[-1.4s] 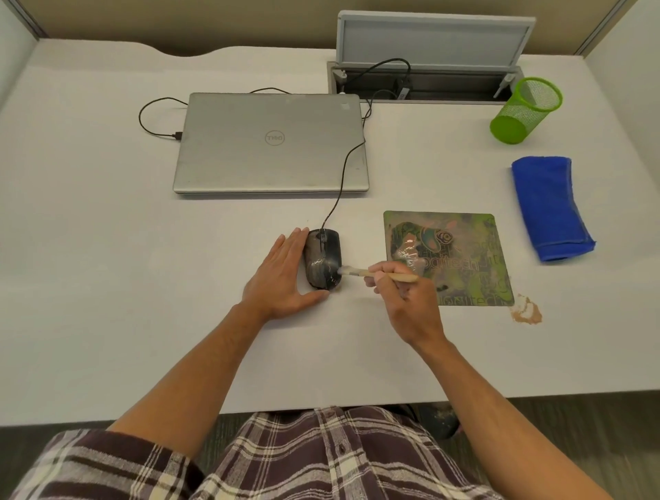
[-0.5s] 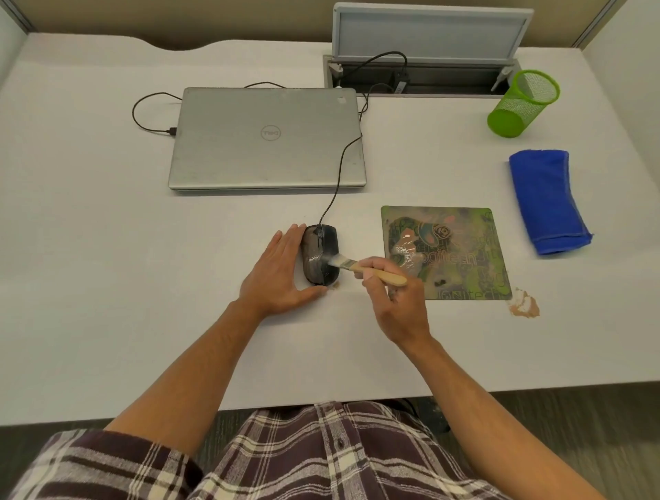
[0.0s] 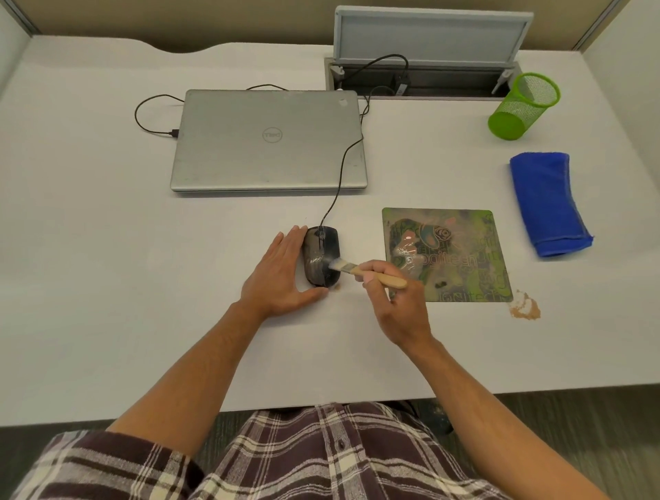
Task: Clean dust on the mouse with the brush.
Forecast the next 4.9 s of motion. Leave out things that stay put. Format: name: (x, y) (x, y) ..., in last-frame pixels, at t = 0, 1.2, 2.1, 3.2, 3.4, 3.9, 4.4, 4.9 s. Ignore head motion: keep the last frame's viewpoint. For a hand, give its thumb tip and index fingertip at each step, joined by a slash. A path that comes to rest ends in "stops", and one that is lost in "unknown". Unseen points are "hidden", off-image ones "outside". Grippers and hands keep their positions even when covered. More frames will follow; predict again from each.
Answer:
small wooden-handled brush: (367, 273) (376, 261) (368, 239) (364, 259) (363, 282) (367, 282) (389, 290) (469, 277)
left hand: (329, 286)/(304, 225) (328, 285)/(304, 225) (328, 285)/(303, 225) (328, 286)/(304, 225) (329, 285)/(303, 225) (328, 285)/(303, 226) (332, 294)/(302, 223) (385, 267)/(374, 227)
right hand: (369, 273)/(358, 270) (376, 250)/(366, 262) (358, 234)/(352, 240) (359, 253)/(354, 258) (362, 280)/(354, 283) (368, 279)/(360, 279) (392, 284)/(382, 286) (489, 267)/(455, 279)

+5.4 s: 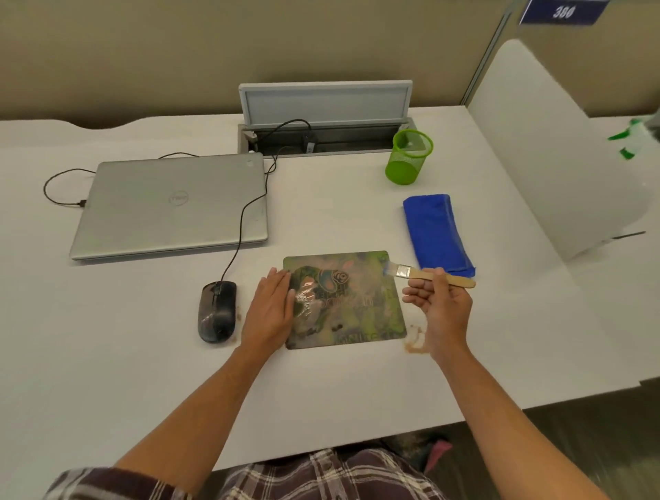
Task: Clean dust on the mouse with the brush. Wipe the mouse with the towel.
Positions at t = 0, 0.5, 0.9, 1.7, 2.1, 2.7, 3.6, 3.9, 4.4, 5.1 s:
small wooden-handled brush: (429, 275) (451, 172) (437, 133) (411, 143) stops
blue towel: (436, 235) (436, 235) (436, 235) (434, 236) (428, 239) (279, 275) (192, 302) (194, 310) (172, 351) (184, 330)
left hand: (291, 289)/(287, 270) (286, 290)/(286, 268) (286, 291)/(286, 268) (287, 290)/(286, 268) (286, 289)/(286, 268) (265, 266)/(261, 255) (199, 294)/(212, 261) (194, 299)/(211, 279) (177, 336)/(206, 325) (185, 319)/(199, 315)
right hand: (439, 268)/(416, 277) (457, 168)/(443, 173) (440, 126)/(433, 137) (421, 228)/(455, 223) (415, 224)/(437, 218) (264, 274)/(273, 254) (206, 338)/(215, 290) (206, 338)/(214, 290) (221, 333)/(229, 280) (207, 338)/(219, 281)

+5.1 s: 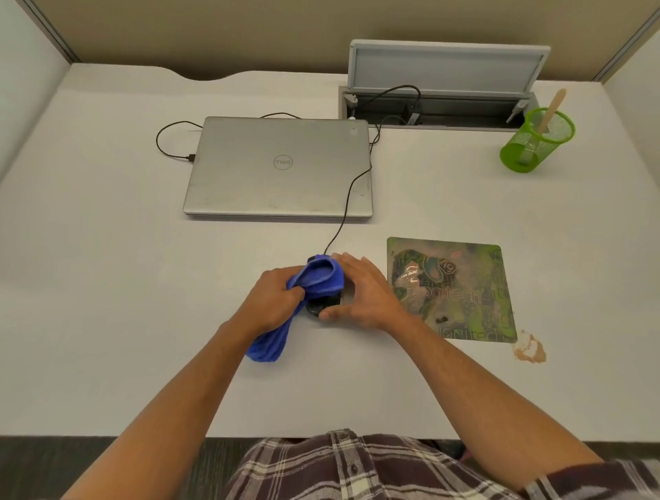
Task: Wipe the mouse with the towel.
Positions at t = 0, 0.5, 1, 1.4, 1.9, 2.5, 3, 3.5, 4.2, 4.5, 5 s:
blue towel: (295, 302) (284, 291) (298, 301) (295, 343) (269, 320) (325, 291) (361, 260) (322, 257) (325, 298) (324, 252) (321, 303)
black wired mouse: (324, 290) (324, 289) (325, 290) (323, 280) (323, 286) (323, 286) (323, 286) (322, 290) (327, 281) (323, 288) (325, 276)
left hand: (296, 291)/(308, 290) (289, 284)/(300, 275) (296, 286)/(303, 289) (291, 329)/(297, 334) (277, 304)/(276, 290) (297, 260)/(339, 259) (315, 309)/(298, 256) (323, 314)/(315, 265) (314, 311)/(315, 275) (320, 313)/(311, 264) (315, 309)/(311, 264)
right hand: (316, 313)/(325, 256) (319, 314)/(333, 257) (319, 314)/(329, 255) (321, 310)/(332, 255) (325, 320)/(334, 254) (298, 292)/(318, 267) (350, 258)/(362, 264) (334, 262)/(327, 248) (335, 301)/(331, 304) (336, 258)/(333, 256) (341, 316)/(320, 302)

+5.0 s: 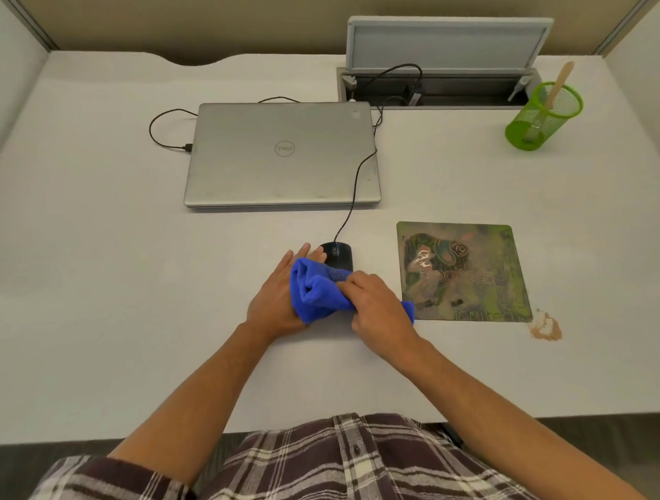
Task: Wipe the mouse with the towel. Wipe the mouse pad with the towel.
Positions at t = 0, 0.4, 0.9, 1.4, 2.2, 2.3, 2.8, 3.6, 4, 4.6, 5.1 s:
blue towel: (335, 292) (338, 303) (341, 287) (335, 308) (364, 301) (393, 296) (491, 270) (438, 252) (441, 268) (433, 251) (427, 253)
left hand: (329, 298)/(322, 252) (328, 305)/(324, 253) (321, 297)/(323, 254) (330, 306)/(324, 252) (329, 300)/(321, 249) (330, 305)/(316, 246) (402, 297)/(408, 271) (402, 288)/(403, 260) (403, 289)/(405, 259) (400, 289)/(401, 263) (403, 291)/(400, 261)
right hand: (356, 303)/(333, 290) (359, 313)/(341, 297) (359, 303)/(338, 284) (349, 314)/(335, 299) (365, 297)/(373, 305) (389, 285)/(395, 294) (487, 255)/(491, 247) (442, 251)/(436, 242) (447, 274)/(424, 263) (435, 245)/(436, 237) (432, 266)/(431, 260)

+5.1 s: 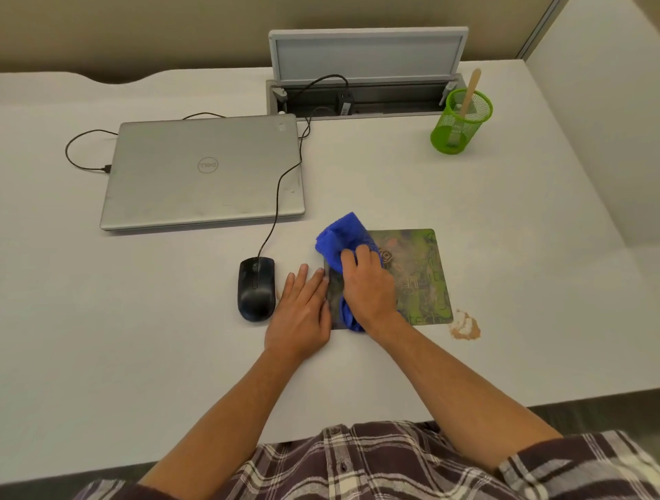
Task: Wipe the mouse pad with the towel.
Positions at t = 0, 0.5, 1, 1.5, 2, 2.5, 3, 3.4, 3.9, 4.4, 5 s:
blue towel: (349, 262) (345, 260) (350, 256) (324, 267) (379, 252) (339, 267) (403, 252) (367, 249) (375, 234) (378, 250) (429, 261)
right hand: (354, 275)/(352, 269) (348, 265)/(351, 255) (353, 262)/(355, 245) (328, 280)/(337, 260) (384, 267)/(388, 249) (346, 281)/(347, 265) (408, 266)/(409, 258) (372, 258)/(373, 251) (380, 242)/(381, 239) (380, 260)/(385, 254) (432, 270)/(440, 265)

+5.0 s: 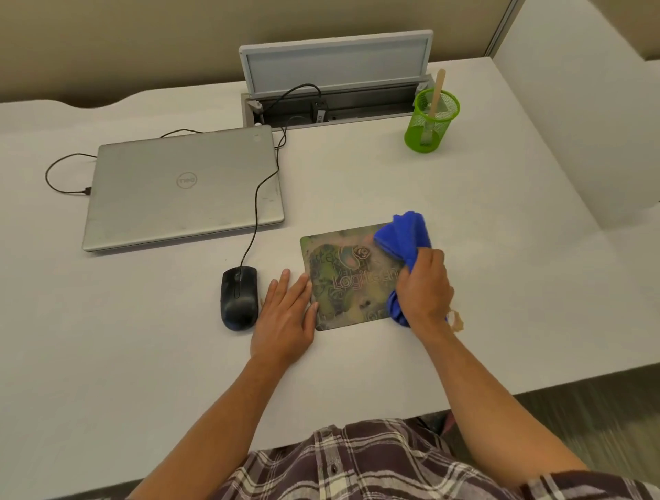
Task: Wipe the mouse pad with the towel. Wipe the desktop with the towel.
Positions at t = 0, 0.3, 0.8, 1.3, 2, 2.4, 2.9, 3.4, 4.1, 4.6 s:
blue towel: (408, 258) (321, 286) (411, 271) (330, 281) (456, 276) (482, 289) (493, 290) (505, 310) (445, 305) (353, 309)
green patterned mouse pad: (364, 274) (364, 274) (364, 274) (364, 274) (364, 274) (366, 275) (363, 262) (354, 222) stops
left hand: (313, 304)/(307, 277) (314, 304)/(315, 281) (313, 304)/(306, 280) (313, 305)/(311, 282) (332, 248)/(332, 245) (354, 250)/(350, 227) (346, 214)/(351, 215) (345, 180)/(349, 181) (300, 242)/(289, 223) (261, 291)/(230, 263)
right hand: (412, 267)/(419, 261) (329, 296)/(331, 288) (417, 280)/(424, 272) (341, 286)/(343, 278) (450, 266)/(456, 263) (477, 279)/(479, 264) (491, 279)/(485, 264) (504, 299)/(498, 283) (438, 298)/(440, 285) (356, 310)/(362, 297)

